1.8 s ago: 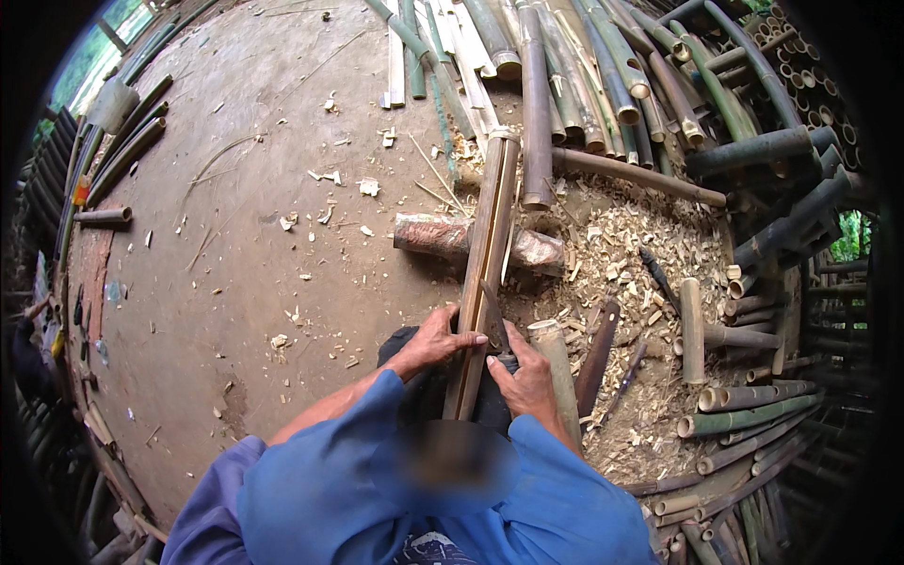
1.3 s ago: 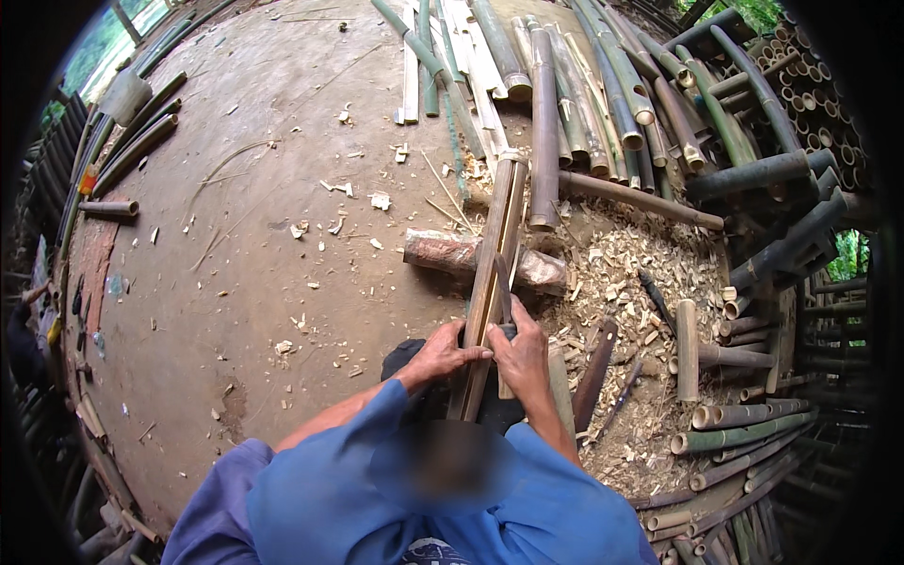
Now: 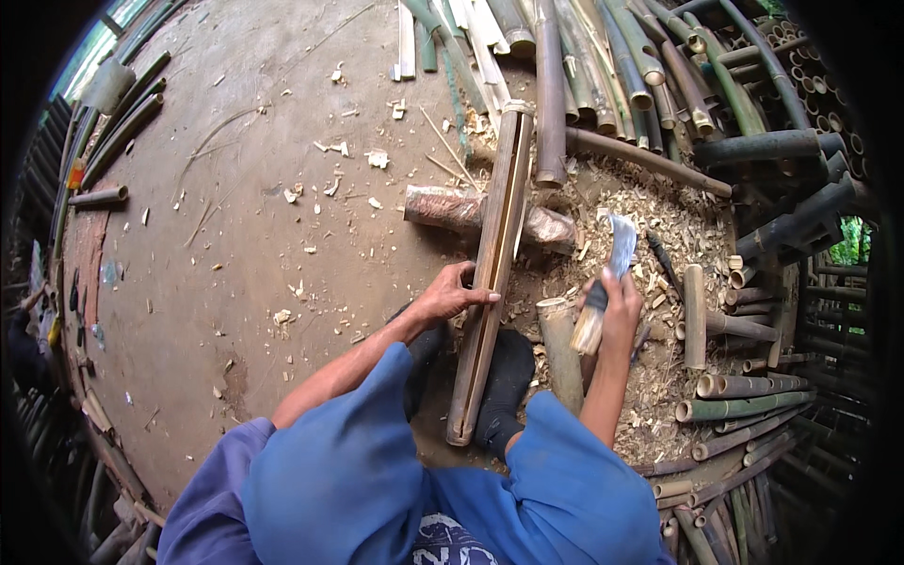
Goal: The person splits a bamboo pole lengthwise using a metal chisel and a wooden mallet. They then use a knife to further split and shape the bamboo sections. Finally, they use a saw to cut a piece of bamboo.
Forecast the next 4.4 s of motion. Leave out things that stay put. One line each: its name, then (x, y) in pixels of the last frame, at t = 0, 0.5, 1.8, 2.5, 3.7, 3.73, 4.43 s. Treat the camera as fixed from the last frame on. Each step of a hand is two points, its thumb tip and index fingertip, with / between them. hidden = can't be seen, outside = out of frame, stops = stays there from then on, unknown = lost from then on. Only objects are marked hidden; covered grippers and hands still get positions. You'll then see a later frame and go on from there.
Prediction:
slotted brown bamboo tube: (492, 268) (535, 105) (602, 303) (569, 140) (468, 131) (466, 132) (460, 124)
curved knife with wrapped handle: (605, 282) (665, 352) (777, 505) (679, 350) (514, 352) (514, 357) (615, 317)
left hand: (496, 297)/(489, 274) (528, 242)/(504, 144) unknown
right hand: (606, 267)/(602, 264) (683, 349)/(669, 325) unknown

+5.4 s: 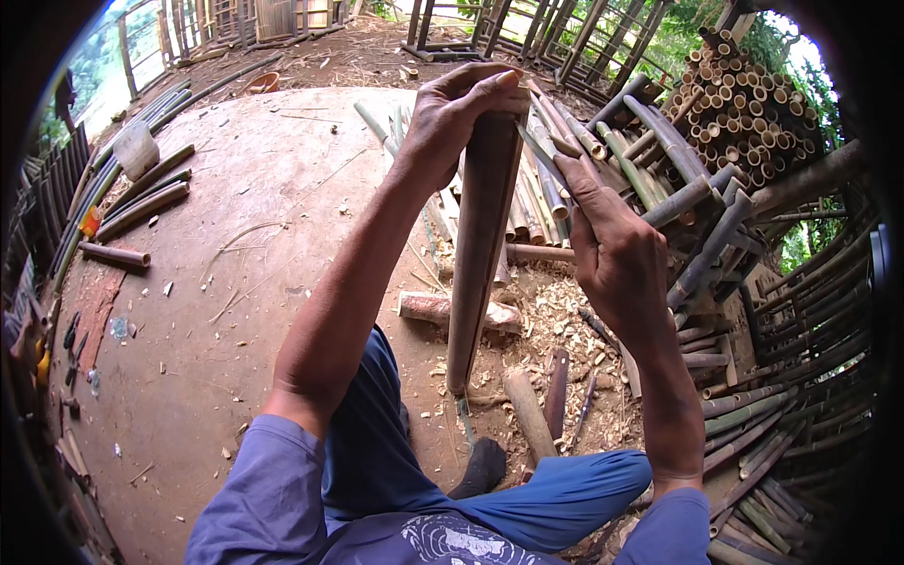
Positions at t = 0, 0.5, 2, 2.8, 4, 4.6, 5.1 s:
slotted brown bamboo tube: (480, 247) (479, 252) (414, 254) (450, 254) (484, 257) (512, 315) (423, 246)
curved knife with wrapped handle: (562, 181) (557, 187) (556, 371) (599, 434) (609, 445) hidden hidden
thin dark bamboo pole: (737, 400) (737, 400) (737, 400) (737, 400) (740, 434) (835, 321) (712, 358)
left hand: (507, 79)/(515, 74) (509, 80)/(518, 74) (398, 92)/(383, 72) (465, 91)/(443, 94) (520, 141)/(512, 111) (497, 294)/(543, 208) (445, 278)/(440, 274)
right hand: (580, 213)/(565, 156) (579, 226)/(560, 163) (574, 383)/(564, 356) (600, 439)/(609, 436) (730, 434)/(727, 420) (855, 281)/(830, 256) (698, 341)/(683, 341)

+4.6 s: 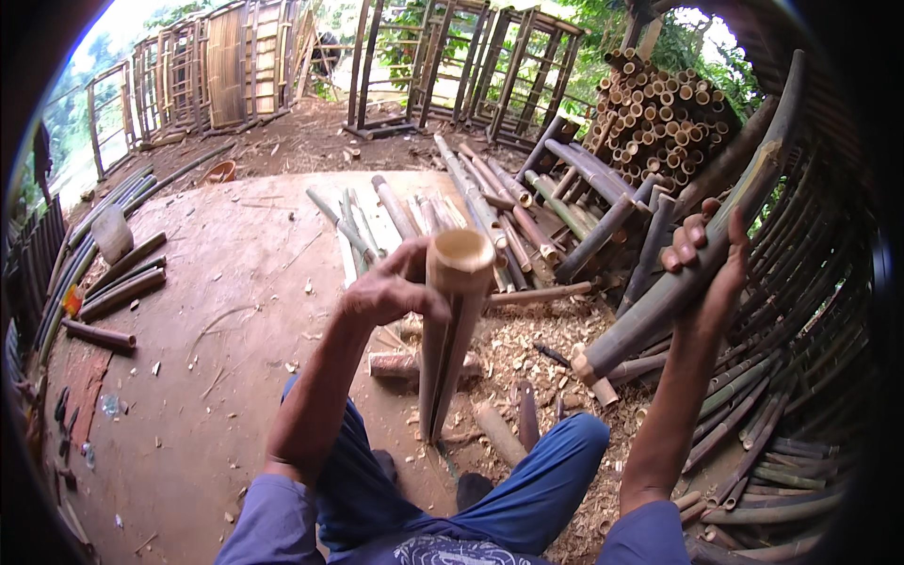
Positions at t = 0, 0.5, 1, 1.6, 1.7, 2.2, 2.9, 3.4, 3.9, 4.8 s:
slotted brown bamboo tube: (449, 332) (380, 302) (359, 333) (371, 340) (380, 336) (497, 311) (497, 338) (508, 362) (514, 350) (484, 278)
thin dark bamboo pole: (706, 247) (635, 324) (647, 353) (591, 310) (593, 307) (640, 234) (620, 160) (675, 144) (628, 138) (505, 63)
thick bamboo mallet: (500, 435) (500, 435) (500, 435) (500, 435) (500, 435) (500, 435) (500, 435) (500, 435) (500, 435) (541, 473)
left hand: (432, 315)/(460, 249) (402, 325)/(397, 324) (317, 302)/(347, 303) (327, 308)/(352, 308) (334, 310)/(361, 309) (428, 326)/(467, 321) (560, 292)/(537, 211) (591, 335)/(584, 241) (614, 285)/(591, 211) (521, 130)/(518, 141)
right hand: (740, 211)/(709, 205) (631, 325)/(618, 331) (647, 348)/(629, 355) (568, 343)/(566, 348) (565, 344)/(561, 344) (629, 253)/(615, 249) (628, 183)/(608, 189) (731, 72)/(709, 77) (657, 65)/(647, 77) (521, 479)/(537, 459)

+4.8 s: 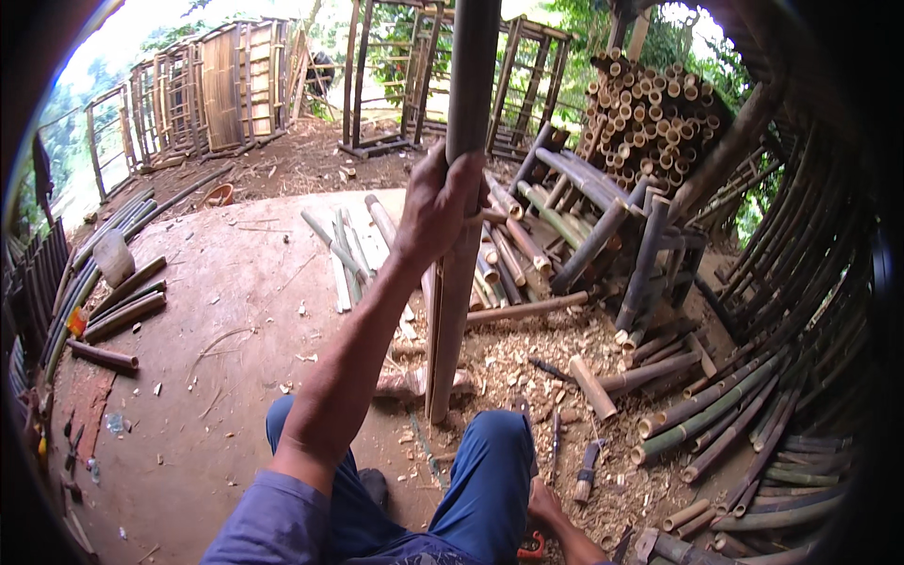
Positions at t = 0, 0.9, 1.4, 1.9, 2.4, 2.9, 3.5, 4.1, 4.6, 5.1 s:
slotted brown bamboo tube: (449, 311) (484, 365) (481, 384) (466, 329) (423, 347) (478, 368) (591, 319) (436, 292) (524, 329) (636, 341)
thin dark bamboo pole: (470, 85) (677, 48) (692, 56) (521, 77) (383, 122) (592, 135) (691, 184) (603, 290) (563, 337) (649, 349)
thick bamboo mallet: (537, 497) hidden hidden hidden (597, 495) (578, 537) (593, 505) stops
left hand: (476, 155)/(479, 166) (594, 241)/(569, 222) (598, 261)/(573, 240) (498, 175)/(509, 182) (444, 288)/(417, 247) (553, 297)/(544, 257) (599, 346)/(600, 299) (459, 332)/(445, 316) (512, 301)/(513, 316) (562, 327)/(554, 320)

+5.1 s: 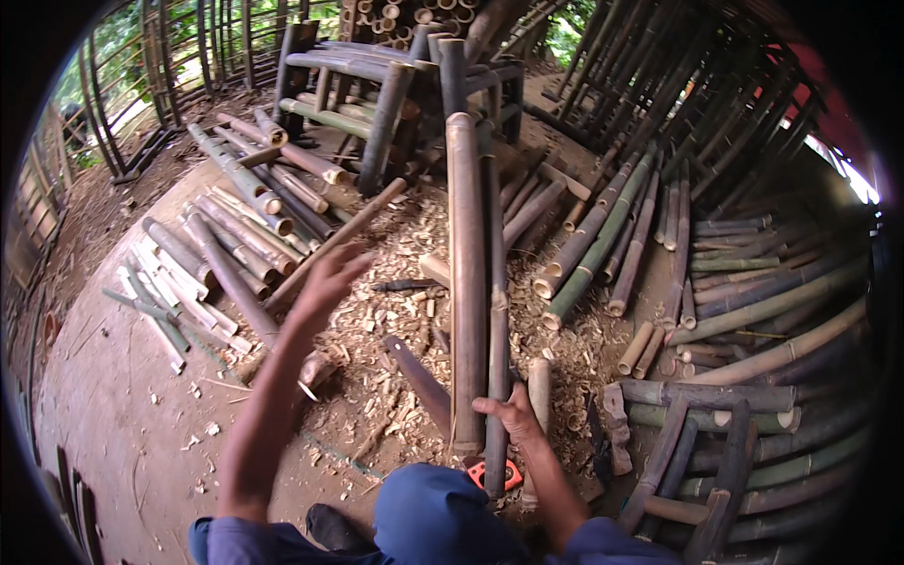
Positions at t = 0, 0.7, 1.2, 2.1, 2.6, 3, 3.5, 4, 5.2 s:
slotted brown bamboo tube: (468, 282) (607, 332) (605, 336) (609, 303) (609, 303) (609, 303) hidden hidden hidden
thin dark bamboo pole: (497, 311) (612, 336) (612, 319) (583, 289) (583, 289) (583, 289) hidden hidden hidden
plain brown bamboo tube: (233, 282) (233, 282) (233, 282) (233, 282) (233, 282) (233, 282) (233, 282) (232, 292) (318, 427)
left hand: (370, 256)/(362, 245) (191, 483)/(189, 487) (215, 495)/(211, 495) (215, 500)/(211, 501) (217, 504)/(215, 509) (224, 507)/(219, 509) (255, 421)/(253, 418) (260, 313)/(260, 320) (366, 453)/(340, 449)
right hand: (477, 403)/(481, 369) (599, 359)/(612, 356) (576, 386)/(611, 369) (572, 394)/(561, 374) (603, 376)/(586, 368) (563, 311)/(573, 288) (421, 491)/(426, 496) (411, 492)/(414, 497) (405, 429)/(402, 419)

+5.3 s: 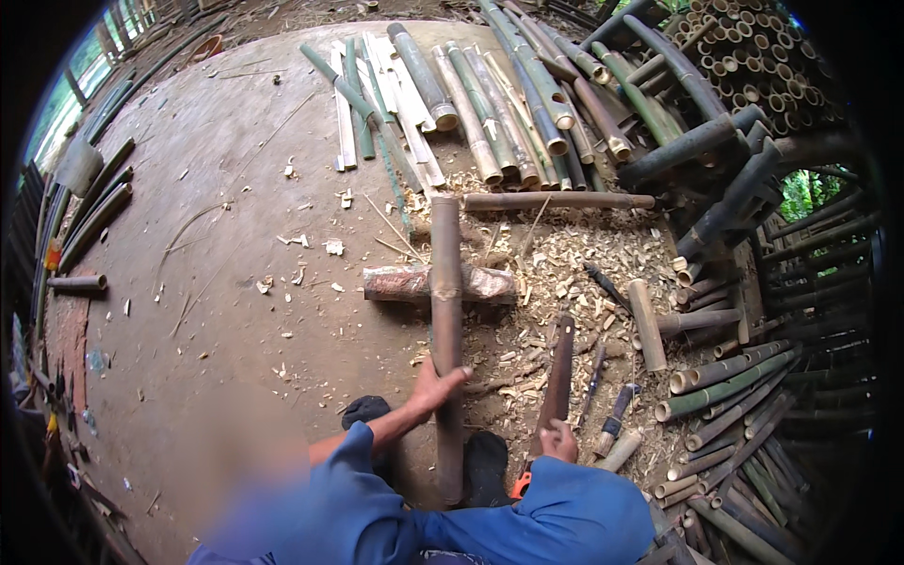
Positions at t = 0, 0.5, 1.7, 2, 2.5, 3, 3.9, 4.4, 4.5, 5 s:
thick bamboo mallet: (617, 453) (617, 453) (623, 444) (625, 441) (631, 294) (578, 266) (571, 269) (493, 143) (467, 163) (478, 157)
metal chisel: (590, 381) (585, 372) (321, 236) (379, 216) (461, 215) (449, 226) (443, 229) (422, 232) (424, 228) (432, 229)
left hand: (469, 369)/(449, 360) (393, 338)/(381, 332) (323, 199)/(328, 201) (385, 174)/(391, 180) (503, 203)/(496, 219) (501, 212)/(492, 226) (497, 213)/(488, 227) (457, 207)/(448, 225) (460, 211)/(449, 230) (465, 213)/(462, 229)
right hand: (545, 432)/(551, 421) (573, 397)/(578, 397) (599, 436)/(612, 428) (601, 441)/(610, 434) (622, 330)/(618, 311) (556, 333)/(555, 295) (554, 332)/(552, 300) (557, 208)/(548, 147) (553, 201)/(534, 161) (557, 200)/(538, 159)

